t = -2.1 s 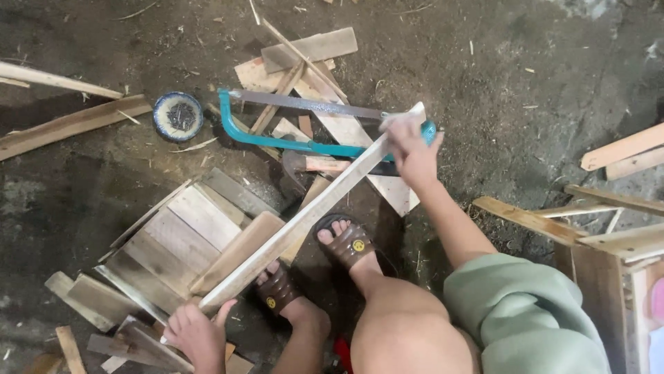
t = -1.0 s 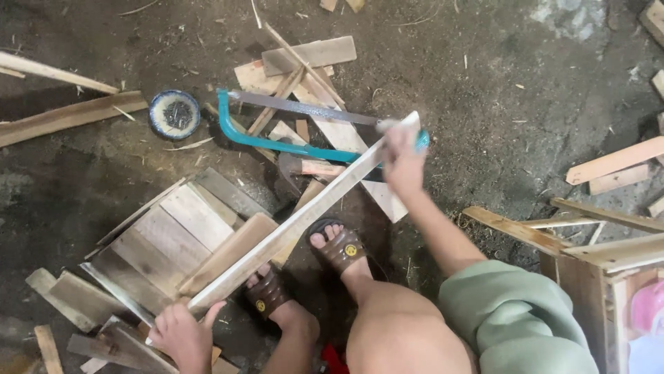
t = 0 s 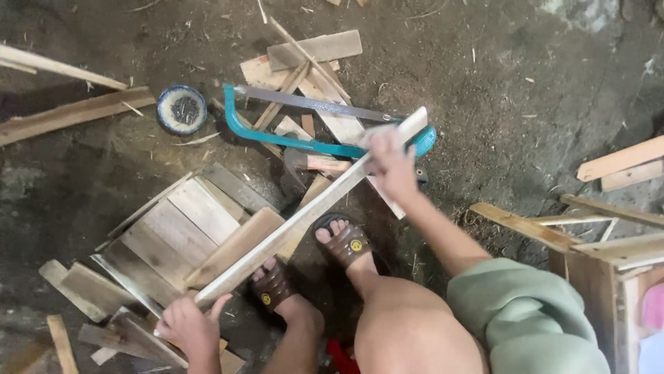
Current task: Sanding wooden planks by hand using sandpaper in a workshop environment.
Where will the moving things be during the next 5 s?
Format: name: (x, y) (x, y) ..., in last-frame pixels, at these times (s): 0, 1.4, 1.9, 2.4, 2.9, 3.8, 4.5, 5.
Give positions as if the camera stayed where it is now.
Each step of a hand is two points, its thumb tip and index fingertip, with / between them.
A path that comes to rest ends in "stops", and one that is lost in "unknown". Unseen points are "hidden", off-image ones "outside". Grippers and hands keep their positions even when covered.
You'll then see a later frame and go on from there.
long pale wooden plank: (293, 220) (290, 229) (294, 226) (291, 229) (295, 232) (300, 234) (293, 238) (272, 254)
sandpaper piece: (379, 138) (363, 170) (369, 171) (358, 177) (331, 197) (367, 183) (386, 180) (277, 286)
left hand: (232, 301)/(195, 306) (226, 292)/(194, 279) (229, 293)/(196, 287) (228, 293)/(194, 285) (224, 294)/(196, 288) (220, 301)/(193, 292) (218, 305)/(191, 293) (265, 323)/(243, 292)
right hand: (380, 161)/(367, 138) (362, 184)/(351, 165) (375, 190)/(356, 176) (364, 196)/(355, 179) (342, 219)/(326, 200) (364, 204)/(353, 178) (383, 195)/(393, 183) (271, 273)/(278, 282)

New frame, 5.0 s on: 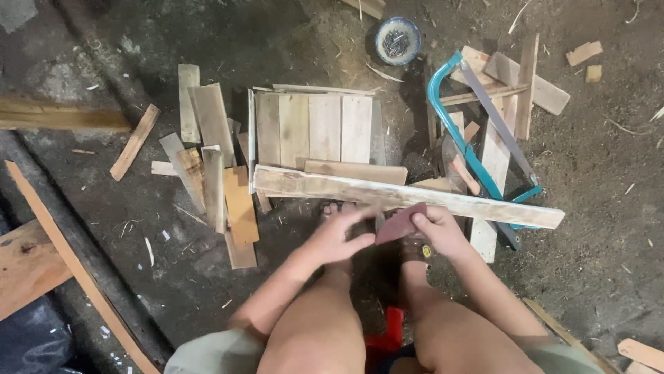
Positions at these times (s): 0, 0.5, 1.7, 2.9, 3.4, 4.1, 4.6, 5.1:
long pale wooden plank: (408, 198) (408, 198) (408, 202) (416, 193) (416, 192) (416, 190) (425, 185) (419, 196)
sandpaper piece: (399, 223) (345, 195) (266, 170) (294, 169) (262, 155) (361, 181) (364, 169) (385, 197)
left hand: (379, 241)/(381, 205) (337, 220)/(335, 218) (279, 200)/(289, 174) (301, 198)/(311, 175) (280, 191)/(284, 163) (355, 206)/(369, 187) (371, 197)/(378, 182) (325, 196)/(332, 169)
right hand: (405, 210)/(401, 221) (403, 217)/(404, 193) (401, 220)/(418, 193) (438, 204)/(424, 189) (439, 201)/(425, 188) (438, 200)/(426, 187) (377, 203)/(372, 175) (391, 224)/(382, 201)

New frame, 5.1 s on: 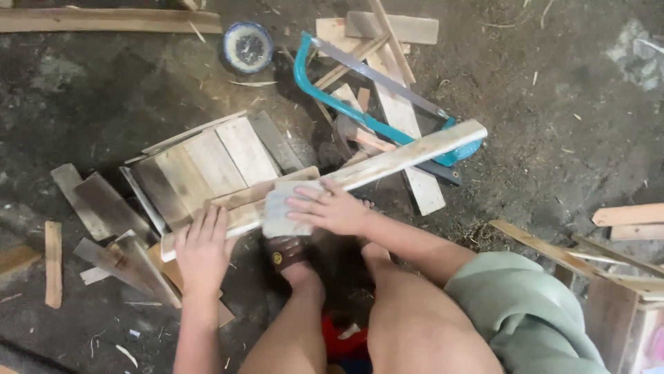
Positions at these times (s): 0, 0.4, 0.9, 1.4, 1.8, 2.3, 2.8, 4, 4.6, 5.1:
long pale wooden plank: (326, 189) (323, 189) (320, 189) (315, 187) (318, 180) (314, 178) (318, 172) (323, 192) stops
sandpaper piece: (290, 209) (442, 140) (465, 123) (464, 120) (486, 103) (437, 124) (384, 149) (464, 128) (412, 155) (404, 163)
left hand: (236, 234)/(224, 209) (239, 230)/(226, 210) (243, 232)/(228, 212) (236, 226)/(226, 205) (237, 221)/(222, 208) (241, 213)/(214, 212) (245, 210)/(213, 208) (252, 234)/(219, 226) (262, 231)/(228, 197) (260, 232)/(227, 197)
right hand: (309, 231)/(289, 214) (435, 168)/(432, 144) (457, 155)/(456, 129) (457, 150)/(458, 126) (476, 132)/(478, 111) (441, 150)/(442, 126) (404, 163)/(394, 141) (461, 154)/(456, 135) (434, 167)/(424, 155) (424, 175)/(419, 158)

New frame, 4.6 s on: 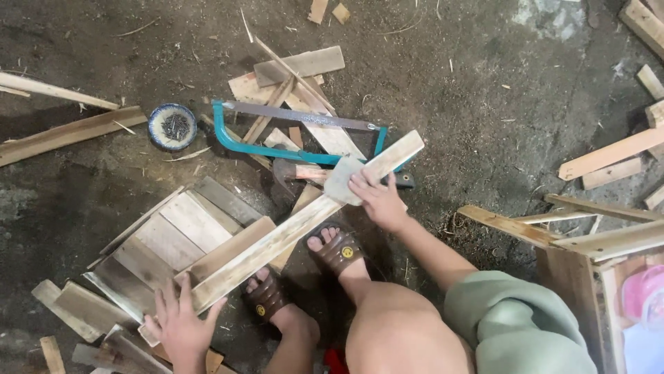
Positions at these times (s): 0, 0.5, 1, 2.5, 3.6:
long pale wooden plank: (283, 235) (283, 237) (281, 236) (263, 263) (256, 245)
sandpaper piece: (348, 181) (343, 190) (363, 177) (411, 143) (312, 202)
left hand: (224, 297)/(186, 273) (225, 297)/(187, 273) (225, 298)/(184, 274) (180, 329)/(168, 332) (176, 316)/(154, 301)
right hand: (369, 187)/(361, 176) (364, 196)/(357, 180) (388, 192)/(368, 174) (408, 168)/(407, 150) (321, 227)/(304, 212)

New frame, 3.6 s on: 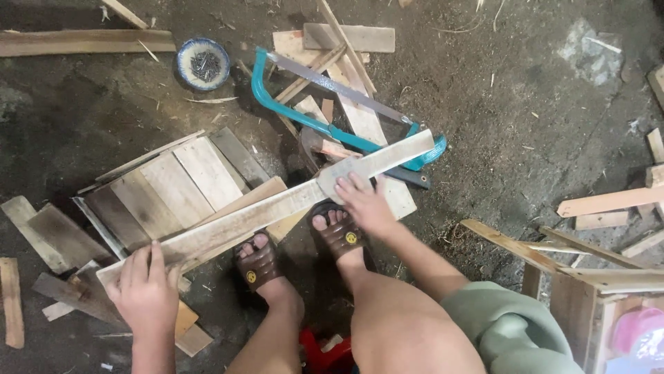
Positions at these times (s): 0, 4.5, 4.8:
sandpaper piece: (342, 180) hidden (421, 178)

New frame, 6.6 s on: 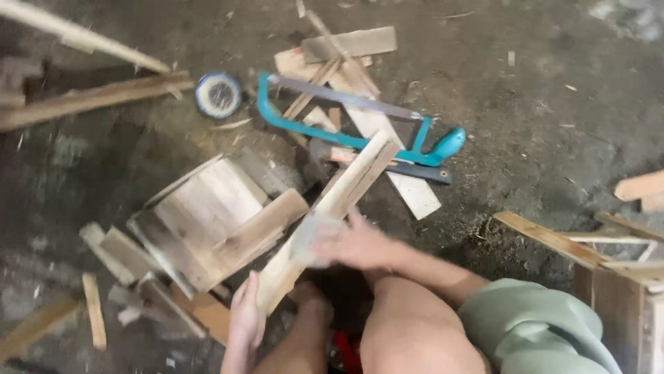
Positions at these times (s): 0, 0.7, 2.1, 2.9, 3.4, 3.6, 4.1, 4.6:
sandpaper piece: (315, 239) (418, 147) (326, 222) (365, 171) (348, 193) (376, 153) (381, 132) (345, 214)
shorter tan wooden plank: (325, 223) (322, 227) (326, 217) (336, 212) (335, 210) (338, 211) (335, 215) (327, 211)
left hand: (254, 272)/(256, 275) (260, 293)/(270, 281) (278, 285)/(278, 289) (298, 289)/(295, 284) (298, 288)/(296, 288) (302, 289)/(298, 289) (301, 291)/(297, 289) (293, 291)/(288, 292)
right hand: (327, 232)/(317, 222) (421, 170)/(419, 156) (338, 241)/(335, 222) (368, 190)/(358, 192) (359, 214)/(342, 199) (379, 173)/(371, 167) (374, 155)/(366, 144) (354, 240)/(343, 226)

